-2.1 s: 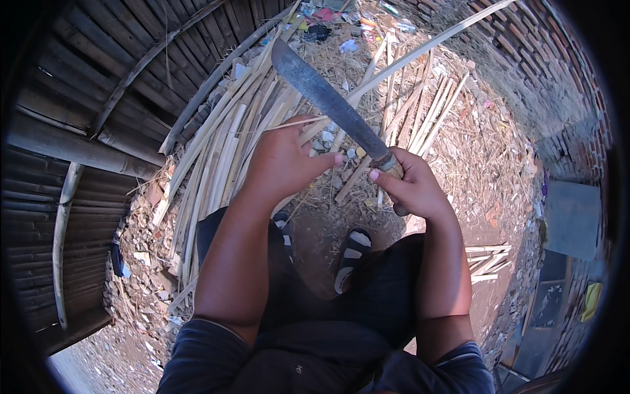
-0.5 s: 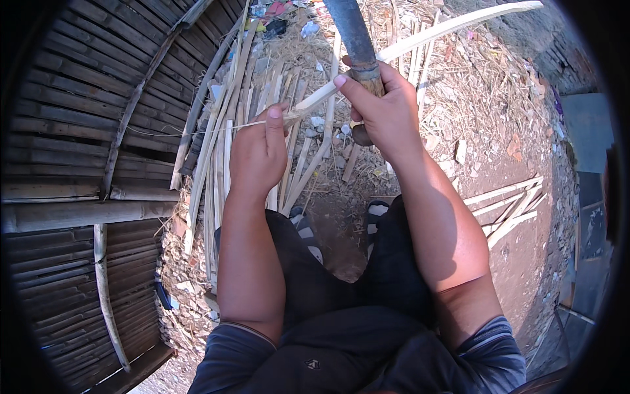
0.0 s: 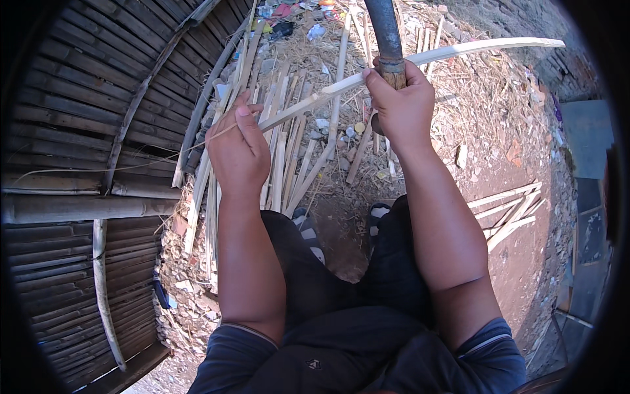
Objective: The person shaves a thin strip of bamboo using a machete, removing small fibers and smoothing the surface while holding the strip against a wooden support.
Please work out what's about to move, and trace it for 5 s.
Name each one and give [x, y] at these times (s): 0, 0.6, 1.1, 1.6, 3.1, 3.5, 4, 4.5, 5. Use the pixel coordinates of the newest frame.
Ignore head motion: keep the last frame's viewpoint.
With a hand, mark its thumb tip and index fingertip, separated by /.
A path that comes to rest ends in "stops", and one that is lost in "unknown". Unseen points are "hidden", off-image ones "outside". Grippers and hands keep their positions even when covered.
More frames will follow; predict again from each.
machete with wooden handle: [388, 37] [393, 33] [310, 41] [280, 70] [318, 66] [300, 53] [317, 61] [315, 87] [294, 108]
long pale bamboo strip: [409, 61] [415, 66] [398, 52] [363, 35] [355, 32] [311, 29] [319, 34] [341, 36] [345, 39]
left hand: [244, 106]/[248, 95] [230, 120]/[176, 116] [305, 139]/[281, 112] [275, 133]/[262, 124] [257, 140]/[241, 141] [226, 150]/[216, 155] [236, 147]/[223, 151] [243, 148]/[231, 148] [244, 144]/[232, 148]
right hand: [366, 71]/[372, 70] [374, 75]/[379, 73] [326, 104]/[335, 88] [335, 118]/[343, 90] [378, 106]/[390, 93] [360, 92]/[375, 81] [372, 99]/[381, 87] [383, 104]/[390, 92] [365, 117]/[374, 103]

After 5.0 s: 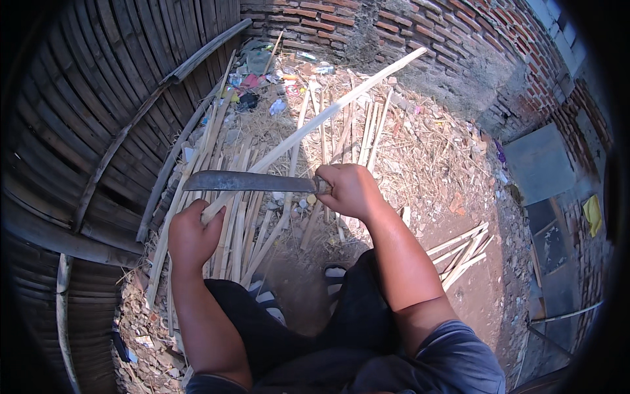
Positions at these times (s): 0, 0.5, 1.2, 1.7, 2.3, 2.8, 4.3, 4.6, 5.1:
machete with wooden handle: [264, 182] [261, 189] [336, 109] [326, 126] [332, 114] [286, 162] [305, 134] [351, 99] [304, 132]
long pale bamboo strip: [311, 125] [310, 131] [302, 118] [301, 122] [301, 129] [307, 141] [307, 124] [305, 132] [303, 138]
right hand: [323, 191]/[330, 180] [322, 196]/[327, 183] [353, 158]/[359, 153] [351, 164]/[358, 159] [356, 161]/[361, 156] [336, 180]/[340, 171] [346, 170]/[353, 162] [356, 151]/[364, 150] [343, 168]/[350, 164]

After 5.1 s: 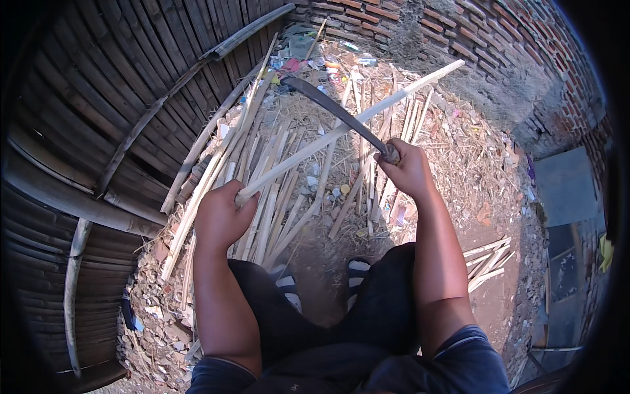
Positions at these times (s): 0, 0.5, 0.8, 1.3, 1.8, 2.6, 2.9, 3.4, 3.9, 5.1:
machete with wooden handle: [348, 119] [322, 152] [386, 103] [418, 95] [421, 94] [351, 122] [391, 101] [359, 115] [318, 165] [336, 152]
long pale bamboo strip: [348, 125] [358, 125] [355, 119] [350, 120] [352, 120] [359, 112] [346, 110] [346, 113] [355, 126] [260, 191]
left hand: [257, 196]/[244, 195] [258, 194]/[246, 193] [258, 193]/[246, 193] [250, 194]/[240, 192] [247, 195]/[237, 189] [251, 192]/[242, 186] [245, 193]/[235, 186] [243, 195]/[234, 187] [245, 197]/[237, 191] [177, 338]/[166, 342]
right hand: [384, 161]/[391, 157] [370, 174]/[378, 166] [395, 158]/[402, 157] [412, 143]/[420, 146] [413, 143]/[420, 146] [387, 163]/[394, 155] [395, 156]/[400, 150] [386, 160]/[392, 155] [378, 177]/[380, 165] [371, 203]/[373, 187]

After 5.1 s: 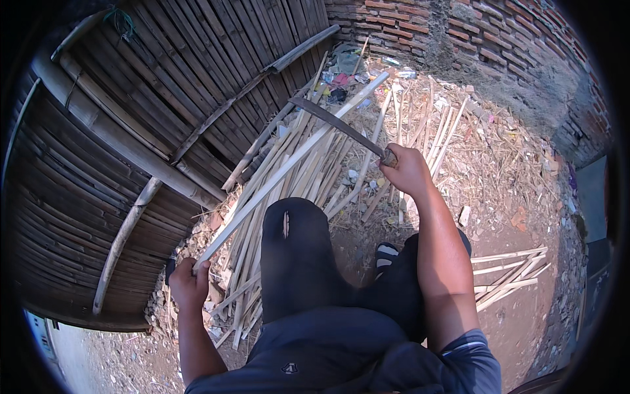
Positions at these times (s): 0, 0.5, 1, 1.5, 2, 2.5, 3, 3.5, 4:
machete with wooden handle: [348, 130] [368, 118] [357, 105] [343, 106] [343, 115] [308, 176] [301, 180] [313, 166] [341, 132]
long pale bamboo strip: [295, 158] [302, 168] [286, 162] [268, 163] [272, 165] [295, 162] [299, 158] [302, 155] [298, 161]
left hand: [208, 259]/[197, 266] [213, 264]/[203, 269] [198, 270]/[190, 275] [180, 273]/[171, 279] [180, 276]/[171, 278] [192, 265]/[180, 266] [193, 264]/[188, 273] stops
right hand: [377, 168]/[380, 158] [391, 164]/[394, 150] [384, 154]/[389, 146] [372, 153]/[376, 142] [374, 158]/[377, 146] [366, 182]/[368, 172] [365, 180]/[369, 168] [371, 175]/[374, 165] [379, 168]/[383, 158]

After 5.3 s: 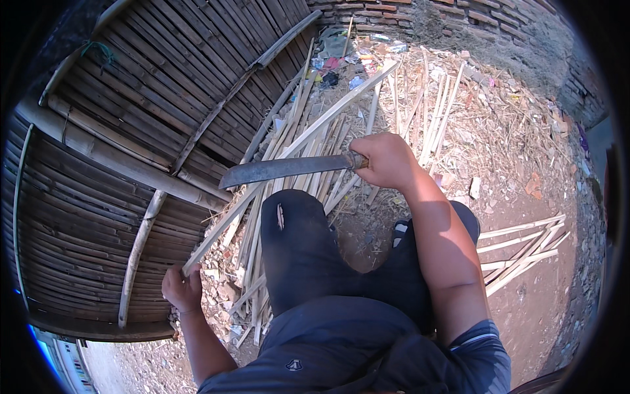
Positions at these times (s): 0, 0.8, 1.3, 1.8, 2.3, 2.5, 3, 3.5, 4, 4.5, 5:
machete with wooden handle: [297, 165] [344, 102] [328, 120] [335, 117] [367, 92] [355, 100] [317, 136] [331, 119] [310, 135] [310, 145] [297, 181]
long pale bamboo strip: [286, 154] [278, 161] [278, 161] [277, 161] [277, 163] [275, 162] [282, 159] [288, 156] [296, 155] [306, 153] [302, 124]
left hand: [196, 263]/[182, 271] [195, 269]/[179, 275] [194, 273]/[180, 278] [193, 272]/[179, 277] [192, 275]/[178, 279] [192, 276]/[178, 282] [199, 272]/[188, 277] [203, 268]/[195, 275] [212, 265]/[202, 272] [229, 259]/[220, 267] [234, 245]/[229, 256]
right hand: [361, 162]/[363, 151] [382, 138]/[388, 131] [378, 146]/[379, 134] [383, 142]/[383, 125] [397, 132]/[402, 121] [392, 138]/[396, 126] [373, 155]/[372, 140] [379, 149]/[378, 131] [367, 158]/[367, 145] [366, 159]/[368, 146] [357, 173]/[357, 160]

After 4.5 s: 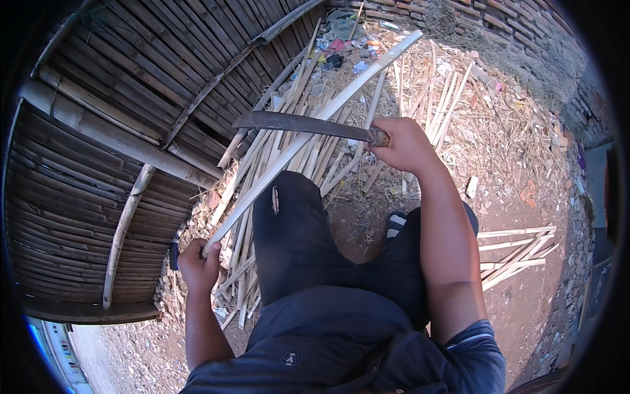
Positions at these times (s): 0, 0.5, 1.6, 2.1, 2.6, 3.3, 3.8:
machete with wooden handle: [315, 125] [298, 163] [298, 168] [316, 132] [349, 96] [323, 125] [355, 95]
long pale bamboo strip: [308, 133] [307, 102] [311, 113] [302, 110] [320, 125] [314, 113] [310, 117]
left hand: [219, 241]/[209, 249] [225, 227]/[219, 238] [229, 227]/[219, 236] [223, 225]/[213, 234] [234, 234]/[224, 244] [232, 229]/[224, 240] [232, 228]/[225, 240]
right hand: [373, 146]/[376, 133] [363, 160]/[365, 146] [359, 165]/[361, 152] [375, 151]/[378, 138] [391, 139]/[393, 122] [376, 148]/[382, 137] [394, 136]/[397, 124]

